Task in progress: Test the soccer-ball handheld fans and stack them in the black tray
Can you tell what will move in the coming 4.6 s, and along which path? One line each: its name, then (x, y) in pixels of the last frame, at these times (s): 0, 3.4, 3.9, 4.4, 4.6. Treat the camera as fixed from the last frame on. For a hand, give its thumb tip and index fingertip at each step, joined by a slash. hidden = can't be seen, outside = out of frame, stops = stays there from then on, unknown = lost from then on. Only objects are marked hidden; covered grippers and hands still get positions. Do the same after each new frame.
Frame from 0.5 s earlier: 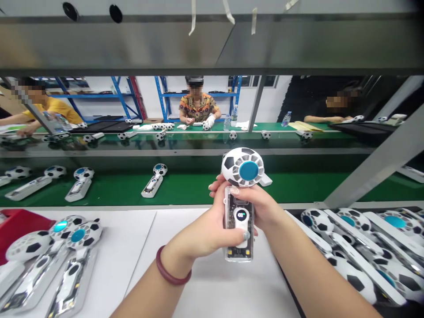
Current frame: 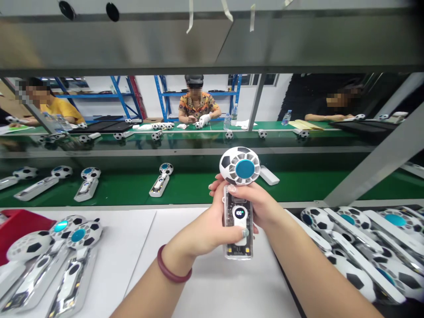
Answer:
soccer-ball handheld fan: (238, 201) hidden outside outside outside

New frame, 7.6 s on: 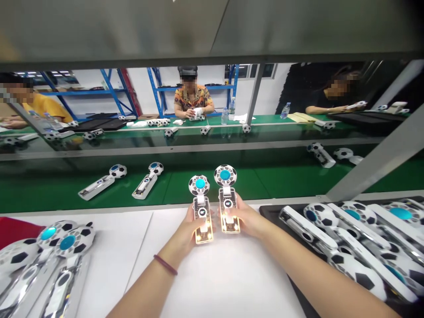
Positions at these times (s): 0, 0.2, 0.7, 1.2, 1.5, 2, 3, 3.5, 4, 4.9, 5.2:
soccer-ball handheld fan: (201, 209) (202, 210) (202, 210) (204, 211) (204, 212) (206, 212) hidden (142, 176) (172, 167) (198, 169) (198, 169)
soccer-ball handheld fan: (227, 199) (227, 200) (228, 199) (228, 200) (226, 200) (227, 198) hidden hidden (260, 156) (286, 173) (286, 173)
soccer-ball handheld fan: (148, 180) (148, 180) (148, 180) (148, 180) (148, 180) (148, 180) (148, 180) (148, 180) (148, 180) (216, 177) (214, 171)
soccer-ball handheld fan: (103, 182) (103, 182) (103, 182) (103, 182) (103, 182) (103, 182) (103, 182) (103, 182) (146, 179) (179, 177) (178, 164)
left hand: (209, 217)/(204, 203) (209, 218)/(204, 203) (210, 217)/(204, 202) (212, 223)/(206, 202) (213, 224)/(206, 203) (213, 224)/(207, 204) (37, 199)/(19, 141) unknown

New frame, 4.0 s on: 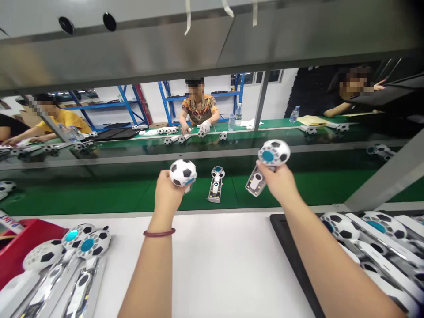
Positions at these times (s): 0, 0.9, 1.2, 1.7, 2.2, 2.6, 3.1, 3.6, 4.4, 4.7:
soccer-ball handheld fan: (182, 175) (207, 176) stops
soccer-ball handheld fan: (267, 165) (295, 182) stops
soccer-ball handheld fan: (217, 184) (226, 183) (227, 177) (262, 208) (251, 209) (231, 204) (237, 199) (236, 200) (238, 198) (239, 197)
soccer-ball handheld fan: (160, 186) (188, 184) (188, 172) (194, 189) (212, 206) (204, 207) (209, 214) (211, 214) (213, 214) (217, 218)
left hand: (191, 181)/(180, 174) (192, 196)/(187, 197) (192, 180)/(193, 183) (197, 172)/(206, 170) (205, 180)/(214, 186) (210, 210)/(208, 207) (217, 222)/(214, 211) (219, 223)/(213, 210) (219, 222)/(215, 209) (223, 231)/(218, 208)
right hand: (258, 162)/(262, 164) (220, 189)/(233, 174) (226, 183)/(229, 178) (262, 177)/(246, 186) (251, 189)/(244, 191) (226, 218)/(224, 202) (234, 211)/(235, 196) (232, 212)/(233, 195) (233, 209)/(235, 195) (235, 211)/(237, 190)

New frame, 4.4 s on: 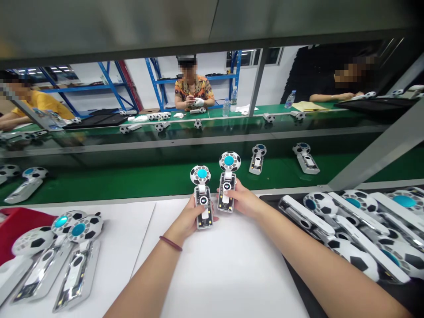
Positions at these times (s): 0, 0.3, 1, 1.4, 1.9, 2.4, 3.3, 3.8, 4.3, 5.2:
soccer-ball handheld fan: (228, 182) (229, 181) (229, 181) (229, 182) (267, 147) (305, 141) (315, 161) hidden hidden (308, 189)
soccer-ball handheld fan: (203, 197) (206, 200) (207, 201) (207, 201) (188, 183) (170, 191) (151, 197) (141, 199) (141, 197) (145, 196)
left hand: (209, 204)/(206, 193) (213, 212)/(209, 192) (214, 212)/(209, 193) (214, 213)/(209, 193) (205, 210)/(198, 184) (199, 221)/(189, 183) (191, 226)/(181, 178) (188, 229)/(176, 175) (190, 227)/(174, 173) (192, 223)/(174, 171)
right hand: (223, 192)/(225, 179) (225, 193)/(228, 174) (226, 194)/(227, 174) (226, 194)/(228, 174) (248, 185)/(252, 152) (290, 189)/(269, 161) (330, 161)/(281, 153) unknown

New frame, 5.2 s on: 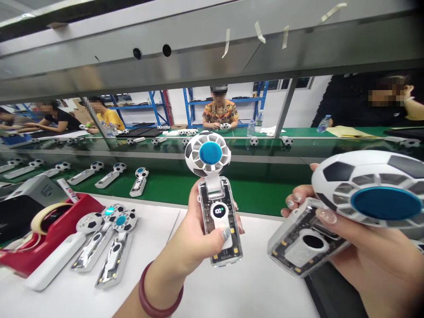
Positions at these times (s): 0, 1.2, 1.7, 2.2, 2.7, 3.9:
soccer-ball handheld fan: (338, 216) hidden hidden (272, 177) (296, 173) (296, 173)
soccer-ball handheld fan: (216, 198) hidden hidden (230, 180) (227, 180) (289, 188)
soccer-ball handheld fan: (139, 181) (139, 181) (139, 181) (139, 181) (139, 181) (187, 182)

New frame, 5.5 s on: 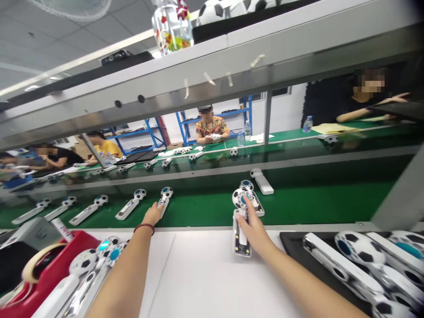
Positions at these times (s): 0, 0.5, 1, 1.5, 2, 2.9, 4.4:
soccer-ball handheld fan: (242, 222) (243, 223) (235, 236) (242, 228) (236, 215) stops
soccer-ball handheld fan: (164, 201) (193, 201) (202, 252) (201, 237) (204, 233) (209, 233) (209, 232)
left hand: (165, 205)/(161, 202) (191, 204)/(196, 205) (197, 223)/(212, 233) (200, 232)/(207, 230) (213, 239)/(213, 233) (220, 245)/(217, 234) (220, 247)/(216, 231)
right hand: (239, 214)/(243, 195) (236, 219)/(237, 199) (234, 222)/(237, 218) (249, 217)/(251, 208) (239, 220)/(243, 216) (237, 226)/(240, 216) (240, 229)/(242, 209)

